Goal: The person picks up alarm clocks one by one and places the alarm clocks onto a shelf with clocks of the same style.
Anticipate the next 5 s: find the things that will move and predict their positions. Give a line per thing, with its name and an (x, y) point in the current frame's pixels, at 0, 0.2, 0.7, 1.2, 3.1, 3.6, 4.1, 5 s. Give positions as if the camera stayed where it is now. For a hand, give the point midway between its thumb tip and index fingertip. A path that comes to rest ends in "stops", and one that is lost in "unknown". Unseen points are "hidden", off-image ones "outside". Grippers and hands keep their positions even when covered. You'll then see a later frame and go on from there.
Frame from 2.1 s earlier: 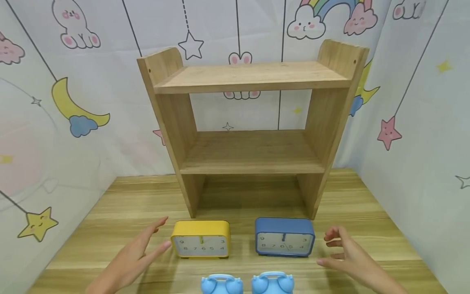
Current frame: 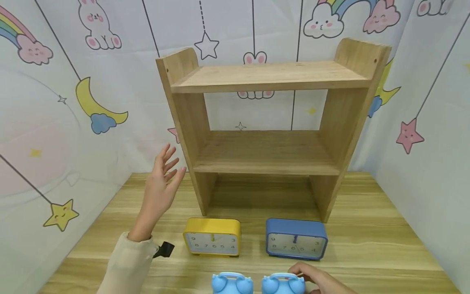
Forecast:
light blue twin-bell alarm clock: (283, 287) (283, 287) (283, 287) (283, 287) (283, 278) (283, 269) (281, 255) (271, 219)
left hand: (176, 155) (179, 145) (180, 126) (178, 118) stops
right hand: (287, 284) (286, 285) (285, 288) (284, 287) (288, 271) (288, 260) (287, 248) (280, 208)

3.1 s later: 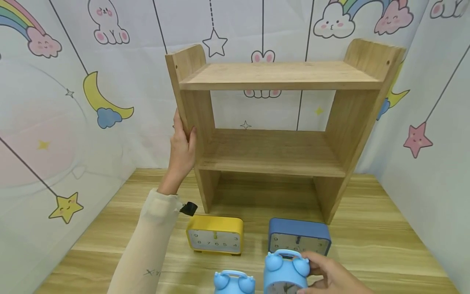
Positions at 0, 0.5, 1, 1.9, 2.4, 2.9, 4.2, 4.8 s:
light blue twin-bell alarm clock: (286, 278) (287, 270) (285, 256) (277, 220) (273, 194) (268, 179) (241, 114) (233, 74)
right hand: (291, 272) (291, 261) (292, 249) (286, 209) (281, 184) (276, 168) (253, 97) (245, 58)

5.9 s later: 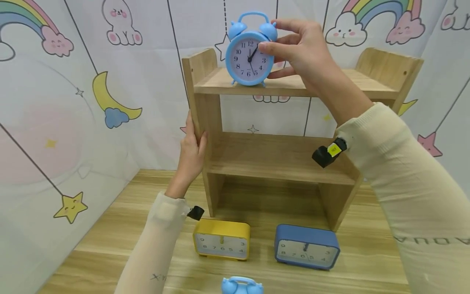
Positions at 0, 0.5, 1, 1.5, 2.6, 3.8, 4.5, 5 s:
right hand: (260, 39) (255, 39) (256, 42) (270, 44) (304, 104) (279, 235) (267, 273) (261, 286)

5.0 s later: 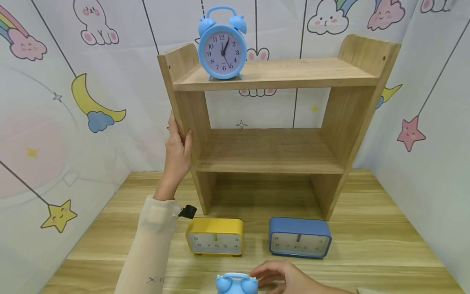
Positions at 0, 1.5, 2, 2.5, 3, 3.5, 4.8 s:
light blue twin-bell alarm clock: (237, 286) (237, 285) (235, 284) (237, 281) (244, 274) (256, 257) (283, 209)
right hand: (253, 281) (246, 289) (245, 288) (248, 286) (255, 271) (267, 253) (294, 208)

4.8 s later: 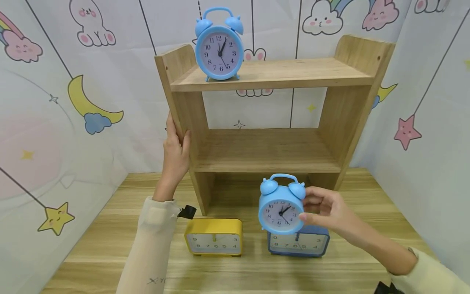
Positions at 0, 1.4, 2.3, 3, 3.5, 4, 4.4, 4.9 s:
light blue twin-bell alarm clock: (281, 208) (303, 136) (310, 84) (319, 45) (316, 41) (312, 44) stops
right hand: (292, 207) (317, 132) (326, 76) (337, 34) (330, 27) (322, 31) stops

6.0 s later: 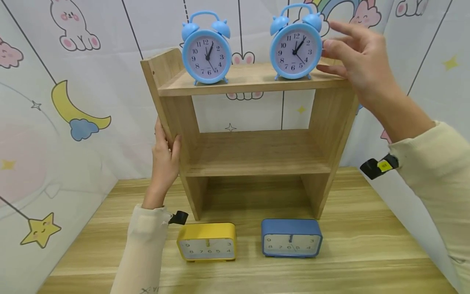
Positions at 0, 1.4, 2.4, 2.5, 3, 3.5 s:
right hand: (323, 35) (365, 92) (319, 193) (316, 199) (308, 219) (308, 234)

